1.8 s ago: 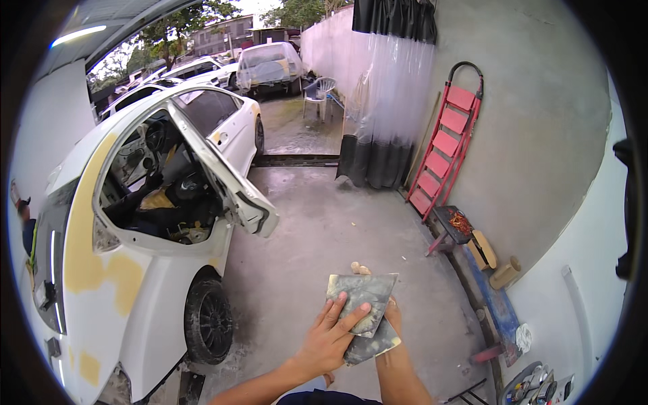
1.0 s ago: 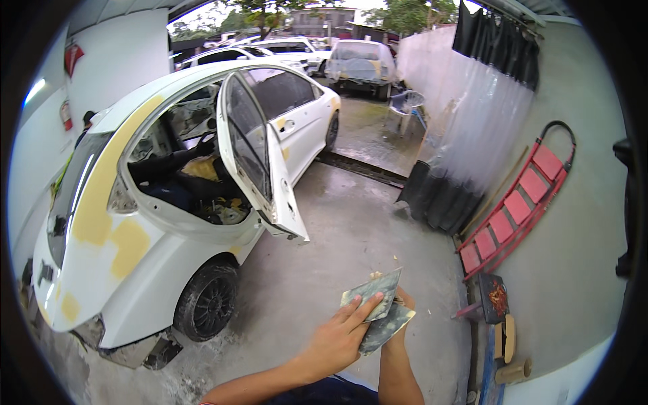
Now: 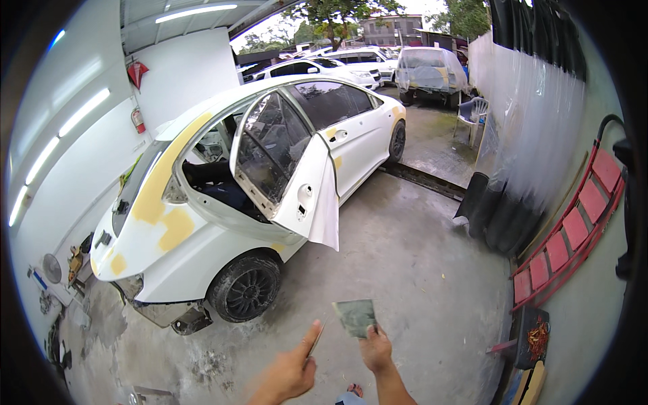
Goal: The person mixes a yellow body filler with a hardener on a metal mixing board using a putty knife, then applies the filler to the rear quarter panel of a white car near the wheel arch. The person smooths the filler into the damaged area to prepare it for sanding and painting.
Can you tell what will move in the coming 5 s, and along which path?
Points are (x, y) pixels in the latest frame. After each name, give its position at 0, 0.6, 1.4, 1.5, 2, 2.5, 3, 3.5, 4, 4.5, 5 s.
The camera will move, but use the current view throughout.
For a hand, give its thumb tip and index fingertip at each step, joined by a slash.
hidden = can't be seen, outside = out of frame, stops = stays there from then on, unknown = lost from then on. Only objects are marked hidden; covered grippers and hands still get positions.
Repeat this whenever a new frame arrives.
dark metal mixing plate: (315, 342) outside (479, 375) (493, 360) (499, 353) (500, 350) (518, 354) (541, 368) (521, 366) (506, 397) outside
metal putty spreader: (356, 317) outside (486, 382) (500, 370) (502, 349) (506, 374) (517, 356) (527, 336) (502, 392) (504, 373) (489, 394)
left hand: (306, 369)/(308, 335) outside/(238, 402) (477, 397)/(487, 376) (489, 386)/(499, 363) (489, 381)/(493, 354) (508, 359)/(504, 339) (508, 384)/(512, 362) (524, 389)/(539, 353) (527, 370)/(529, 349) outside/(507, 387) outside
right hand: (368, 326)/(361, 314) outside (502, 384)/(474, 362) (513, 366)/(483, 344) (507, 363)/(498, 342) (513, 369)/(506, 354) (514, 349)/(512, 332) (556, 347)/(518, 336) (517, 378)/(500, 365) (515, 370)/(508, 344) outside/(470, 398)

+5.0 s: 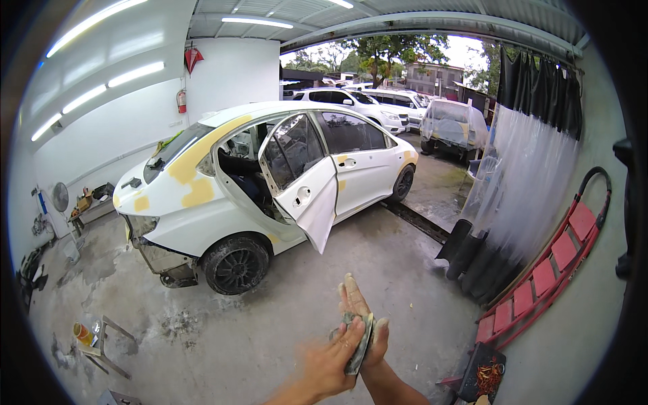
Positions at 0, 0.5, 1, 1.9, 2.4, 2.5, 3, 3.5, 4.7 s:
dark metal mixing plate: (357, 344) (306, 329) (322, 350) (303, 335) (148, 356) (160, 364) (146, 376) (128, 345) (119, 314)
metal putty spreader: (380, 320) (355, 322) (326, 323) (245, 355) (205, 366) (176, 399) (148, 320) (139, 330) (137, 271)
left hand: (346, 355)/(351, 319) (319, 336)/(298, 310) (331, 366)/(324, 336) (312, 361)/(300, 335) (142, 350)/(151, 342) (157, 359)/(164, 354) (143, 367)/(151, 359) (128, 333)/(143, 330) (117, 306)/(121, 308)
right hand: (385, 329)/(353, 293) (320, 345)/(306, 321) (333, 361)/(329, 323) (326, 336)/(313, 323) (208, 375)/(191, 360) (188, 397)/(169, 393) (151, 338)/(145, 327) (147, 326)/(132, 320) (139, 273)/(137, 279)

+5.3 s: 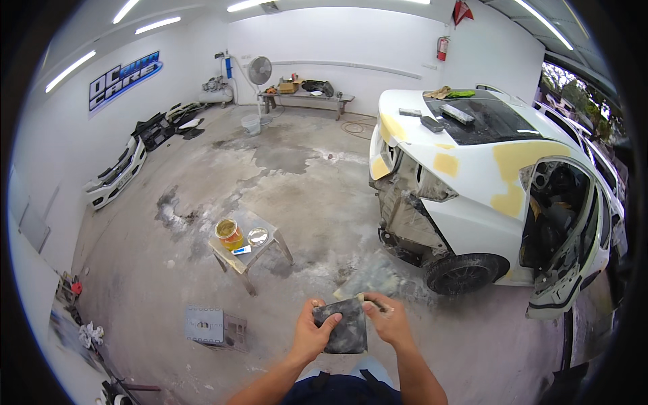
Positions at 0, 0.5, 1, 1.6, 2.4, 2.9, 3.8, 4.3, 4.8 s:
dark metal mixing plate: (341, 326) (270, 280) (306, 228) (274, 212) (199, 216) (209, 228) (221, 244) (207, 248) (218, 218)
metal putty spreader: (367, 282) (304, 256) (330, 213) (360, 182) (209, 211) (248, 182) (237, 215) (232, 230) (221, 205)
left hand: (337, 317)/(324, 312) (245, 273)/(242, 269) (237, 226)/(248, 229) (265, 205)/(275, 214) (191, 214)/(202, 214) (158, 236)/(162, 245) (218, 245)/(224, 246) (204, 249)/(205, 250) (211, 219)/(212, 222)
right hand: (365, 303)/(361, 301) (296, 287)/(306, 296) (320, 231)/(324, 243) (333, 197)/(341, 167) (205, 212)/(207, 219) (248, 184)/(251, 183) (237, 247)/(241, 247) (231, 231)/(235, 233) (223, 206)/(223, 207)

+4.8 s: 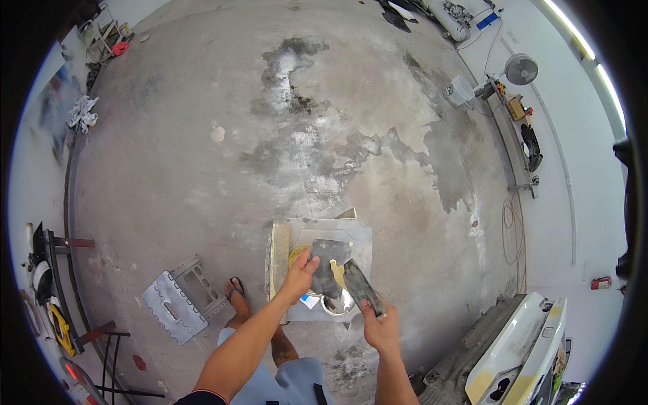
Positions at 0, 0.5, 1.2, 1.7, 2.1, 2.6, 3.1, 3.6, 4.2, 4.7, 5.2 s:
dark metal mixing plate: (330, 266) (377, 264) (380, 248) (293, 265) (286, 264) (301, 267) (374, 275) (388, 261) (348, 273) (311, 277) (292, 288)
metal putty spreader: (363, 288) (396, 296) (418, 294) (348, 279) (318, 271) (360, 302) (436, 329) (499, 338) (423, 370) (310, 332) (295, 347)
left hand: (319, 257)/(315, 244) (361, 254)/(366, 245) (361, 243)/(374, 235) (279, 268)/(286, 261) (273, 268)/(279, 261) (285, 265)/(284, 254) (355, 259)/(348, 241) (377, 231)/(377, 225) (339, 250)/(340, 240) (304, 260)/(316, 256) (282, 272)/(300, 270)
right hand: (363, 306)/(360, 293) (390, 324)/(397, 306) (430, 311)/(424, 302) (316, 278)/(319, 270) (318, 272)/(320, 272) (366, 318)/(362, 300) (463, 351)/(441, 334) (488, 362)/(506, 338) (412, 395)/(431, 377) (306, 329)/(315, 321) (289, 355)/(304, 348)

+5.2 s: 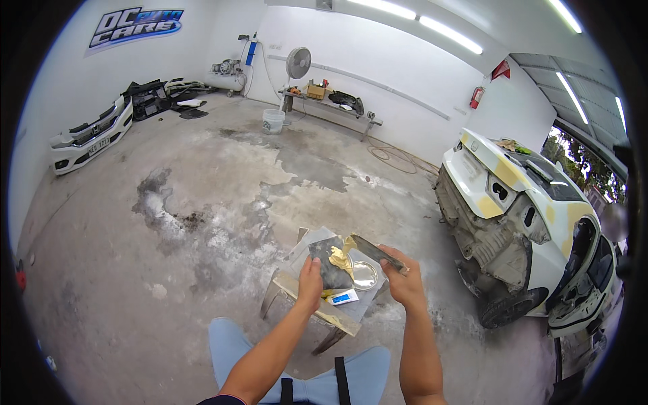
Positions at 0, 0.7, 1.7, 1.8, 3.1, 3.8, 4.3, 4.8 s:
dark metal mixing plate: (331, 263) (278, 299) (346, 271) (345, 273) (337, 259) (349, 263) (342, 308) (280, 302)
metal putty spreader: (377, 253) (335, 283) (394, 298) (406, 297) (389, 297) (386, 299) (351, 279) (265, 279)
left hand: (316, 259)/(322, 252) (262, 302)/(266, 299) (333, 275)/(332, 263) (334, 277)/(334, 265) (319, 260)/(320, 250) (324, 257)/(326, 248) (320, 301)/(330, 296) (265, 302)/(271, 297)
right hand: (382, 261)/(380, 248) (345, 301)/(334, 287) (394, 309)/(399, 291) (403, 307)/(405, 291) (399, 299)/(403, 283) (391, 306)/(392, 288) (354, 296)/(347, 293) (348, 306)/(343, 296)

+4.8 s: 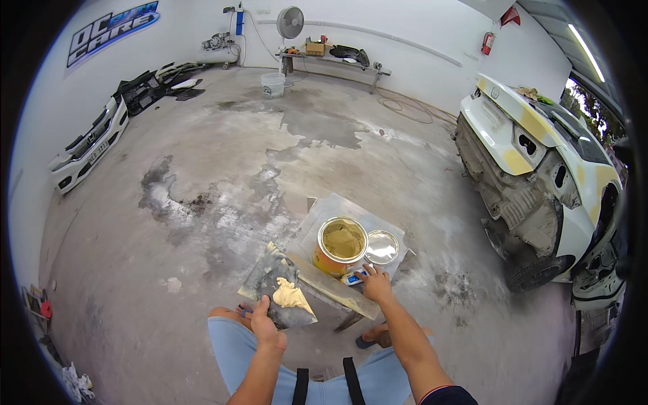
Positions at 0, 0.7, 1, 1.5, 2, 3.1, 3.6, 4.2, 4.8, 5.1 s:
dark metal mixing plate: (281, 296) (327, 306) (312, 310) (309, 308) (314, 308) (345, 286) (355, 286) (361, 289) (365, 298) (359, 288)
metal putty spreader: (262, 270) (312, 278) (296, 281) (291, 281) (295, 281) (334, 254) (350, 253) (358, 255) (375, 274) (359, 253)
white and blue hardener tube: (354, 277) (421, 292) (416, 290) (422, 288) (413, 289) (400, 273) (400, 271) (397, 272) (397, 278) (409, 283)
left hand: (265, 298)/(272, 291) (304, 303)/(313, 295) (290, 307)/(299, 299) (287, 307)/(296, 301) (293, 306)/(301, 300) (329, 278)/(331, 283) (340, 275)/(339, 282) (348, 277)/(346, 284) (363, 294)/(360, 287) (344, 279)/(347, 280)
right hand: (365, 284)/(360, 272) (413, 306)/(416, 294) (406, 303)/(407, 296) (406, 305)/(408, 291) (398, 295)/(400, 290) (396, 284)/(391, 278) (402, 284)/(398, 280) (404, 286)/(399, 280) (398, 289)/(402, 287) (399, 287)/(391, 289)

